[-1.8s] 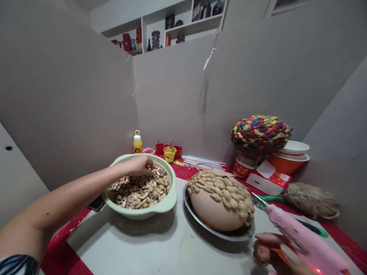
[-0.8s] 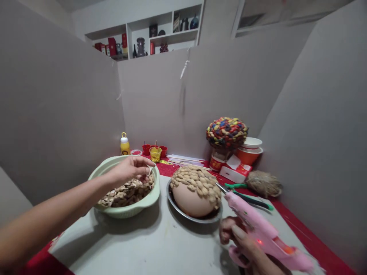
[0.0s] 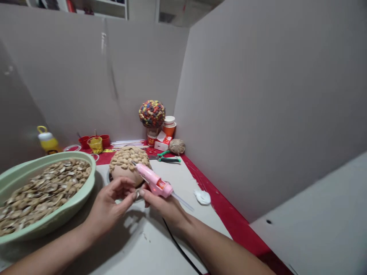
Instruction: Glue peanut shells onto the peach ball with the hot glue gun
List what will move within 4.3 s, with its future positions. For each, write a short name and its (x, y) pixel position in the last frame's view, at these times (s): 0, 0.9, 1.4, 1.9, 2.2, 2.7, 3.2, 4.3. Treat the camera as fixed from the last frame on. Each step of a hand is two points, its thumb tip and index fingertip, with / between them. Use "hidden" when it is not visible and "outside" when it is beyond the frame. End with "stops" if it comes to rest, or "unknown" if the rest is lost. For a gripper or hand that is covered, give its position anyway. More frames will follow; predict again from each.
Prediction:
pink hot glue gun: (153, 180) (156, 188) (158, 183) (160, 179) (156, 176) (156, 175) (153, 176) (163, 185)
peanut shell half: (138, 194) (137, 206) (136, 210) (140, 224) (140, 224) (142, 219) (137, 210) (129, 191)
left hand: (138, 194)/(135, 189) (136, 200)/(136, 199) (136, 206)/(135, 202) (140, 220)/(138, 213) (143, 220)/(141, 213) (143, 220)/(139, 213) (138, 210)/(130, 206) (129, 189)/(122, 184)
right hand: (138, 190)/(142, 196) (136, 200)/(141, 204) (142, 192)/(144, 197) (148, 185)/(147, 194) (146, 182)/(146, 192) (146, 184)/(146, 192) (142, 191)/(145, 196) (147, 191)/(147, 200)

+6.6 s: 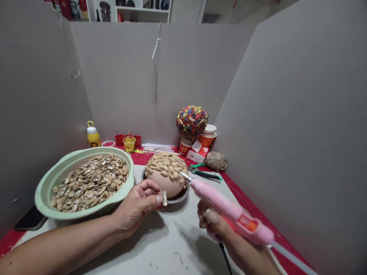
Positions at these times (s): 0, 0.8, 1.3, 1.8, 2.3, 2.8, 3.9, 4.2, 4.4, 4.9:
pink hot glue gun: hidden (205, 227) (197, 226) (196, 227) (195, 225) stops

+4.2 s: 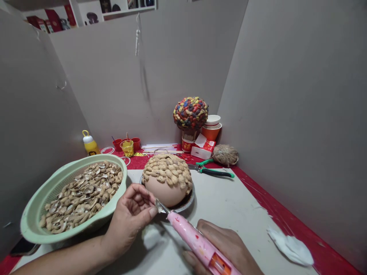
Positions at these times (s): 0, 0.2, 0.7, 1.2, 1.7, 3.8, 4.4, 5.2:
pink hot glue gun: (198, 244) (197, 244) (197, 244) (197, 245) (200, 248) (211, 248) (207, 247) (205, 246)
right hand: (187, 246)/(204, 260) (186, 245)/(205, 259) (186, 246)/(204, 259) (185, 246)/(203, 260) (189, 251)/(205, 265) (191, 252)/(204, 265) (187, 250)/(210, 265) (186, 249)/(210, 264)

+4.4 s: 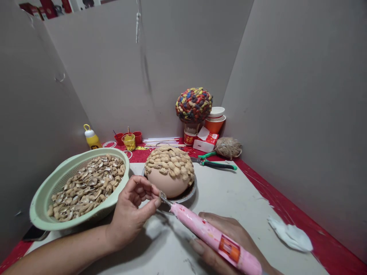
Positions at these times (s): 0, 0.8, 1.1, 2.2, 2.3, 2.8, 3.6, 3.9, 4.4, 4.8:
peanut shell half: (162, 196) (160, 193) stops
left hand: (159, 198)/(149, 190) (158, 195)/(148, 186) (157, 194)/(145, 186) (156, 193)/(143, 184) (156, 192)/(143, 184) (156, 193)/(143, 184) (156, 194)/(144, 186) (155, 193)/(143, 185) stops

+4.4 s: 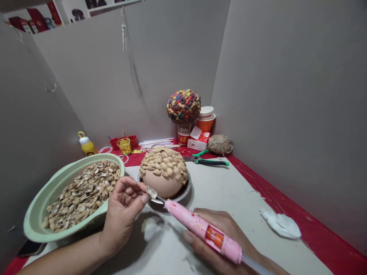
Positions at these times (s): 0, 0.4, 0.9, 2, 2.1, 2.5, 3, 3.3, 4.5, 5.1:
pink hot glue gun: (199, 227) (199, 227) (241, 195) (227, 203) stops
peanut shell half: (151, 192) (152, 193) (138, 189) (123, 176) (127, 175) (137, 170) (160, 170) (161, 170) (163, 169) (147, 169)
peach ball partly covered with peanut shells: (163, 173) (163, 173) (163, 173) (163, 173) (163, 173) (166, 175) (169, 176) (169, 177) (165, 177) (167, 180)
left hand: (147, 194)/(135, 186) (148, 194)/(136, 186) (129, 196)/(116, 185) (111, 177)/(99, 168) (118, 176)/(106, 168) (131, 170)/(123, 162) (148, 176)/(154, 177) (151, 175)/(156, 176) (141, 157)/(147, 154) (154, 157)/(158, 149)
right hand: (181, 234)/(206, 244) (182, 235)/(207, 245) (217, 201)/(230, 210) (166, 188)/(157, 153) (165, 187)/(155, 154) (166, 176)/(160, 149) (167, 177)/(161, 150) (168, 177)/(161, 150) (170, 178)/(164, 150) (155, 175)/(147, 172)

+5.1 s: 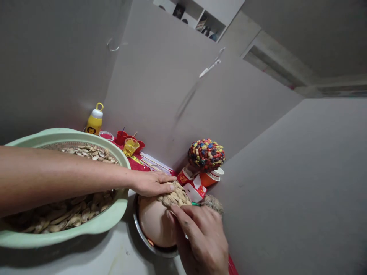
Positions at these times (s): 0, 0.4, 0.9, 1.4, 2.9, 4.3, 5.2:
left hand: (176, 188)/(175, 177) (176, 191)/(177, 181) (177, 192)/(177, 183) (179, 189)/(173, 172) (174, 210)/(182, 191) (179, 181)/(178, 177) (180, 187)/(177, 196)
right hand: (175, 214)/(170, 207) (178, 215)/(169, 206) (176, 213)/(168, 206) (196, 215)/(196, 199) (177, 212)/(179, 191) (183, 217)/(175, 211) (172, 213)/(166, 208)

